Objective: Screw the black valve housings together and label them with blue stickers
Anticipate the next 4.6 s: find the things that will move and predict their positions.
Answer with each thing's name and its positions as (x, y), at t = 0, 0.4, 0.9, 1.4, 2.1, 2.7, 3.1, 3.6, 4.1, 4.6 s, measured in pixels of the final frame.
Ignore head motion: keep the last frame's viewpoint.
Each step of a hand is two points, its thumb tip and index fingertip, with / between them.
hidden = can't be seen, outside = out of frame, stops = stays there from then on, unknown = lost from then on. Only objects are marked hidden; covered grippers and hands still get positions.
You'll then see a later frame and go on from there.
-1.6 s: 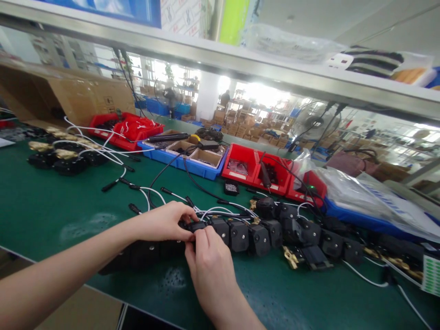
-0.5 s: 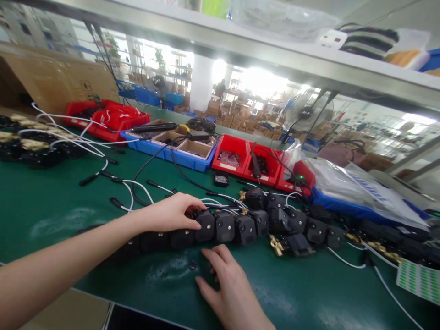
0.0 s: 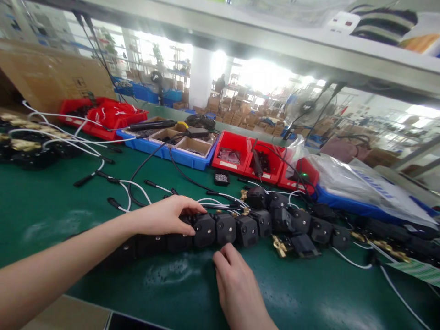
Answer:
small black cap: (203, 271) (210, 273) (197, 230) hidden hidden hidden hidden hidden hidden hidden
handful of small black caps: hidden hidden hidden hidden hidden hidden hidden hidden (269, 248) (272, 270)
left hand: (193, 235)/(206, 214) (191, 235)/(207, 215) (189, 236)/(208, 214) (202, 230)/(205, 211) (200, 231)/(205, 213) (200, 235)/(205, 216) (200, 233)/(205, 215) (212, 221)/(207, 218) (212, 219)/(207, 216) (210, 217)/(207, 215)
right hand: (224, 270)/(212, 272) (218, 279)/(204, 278) (198, 232)/(195, 230) (199, 233)/(193, 229) (215, 216)/(212, 213) (254, 160)/(260, 156) (255, 168)/(257, 166) (256, 163)/(260, 159) (271, 251)/(260, 248) (291, 283)/(279, 266)

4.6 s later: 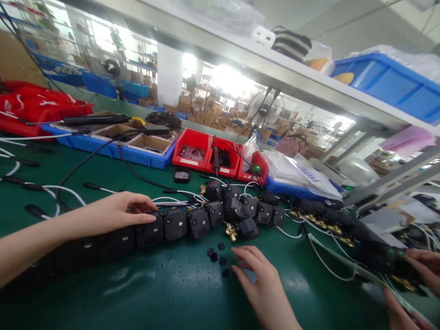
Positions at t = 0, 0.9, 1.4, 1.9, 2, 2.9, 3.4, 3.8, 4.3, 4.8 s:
small black cap: hidden (178, 275) (173, 228) hidden hidden hidden hidden hidden hidden hidden
small black cap: hidden hidden hidden hidden hidden hidden (191, 273) (202, 229) hidden hidden
left hand: (156, 216)/(156, 215) (165, 213)/(164, 210) (160, 227)/(180, 212) (172, 223)/(175, 219) (171, 223)/(175, 219) (182, 212)/(183, 208) (197, 213)/(195, 213) (194, 218)/(200, 211) (196, 222)/(200, 216) (196, 222)/(198, 212)
right hand: (237, 265)/(227, 252) (181, 281)/(169, 272) (173, 227)/(165, 223) (167, 225)/(164, 227) (170, 225)/(165, 227) (217, 256)/(208, 259) (196, 278)/(189, 276) (204, 234)/(197, 231) (197, 224)/(192, 227) (200, 226)/(194, 229)

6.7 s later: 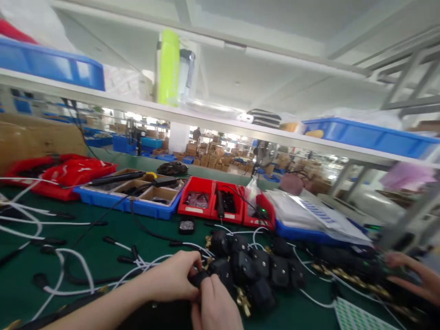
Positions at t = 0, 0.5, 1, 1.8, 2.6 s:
black valve housing: (200, 280) (202, 280) (208, 297) (209, 302) (209, 302)
left hand: (196, 299)/(201, 277) (192, 287)/(201, 276) (204, 299)/(205, 278) (219, 264)/(220, 262) (223, 276)/(223, 266)
right hand: (207, 306)/(198, 293) (202, 302)/(197, 289) (253, 314)/(243, 315) (230, 287)/(221, 277) (225, 283)/(219, 282)

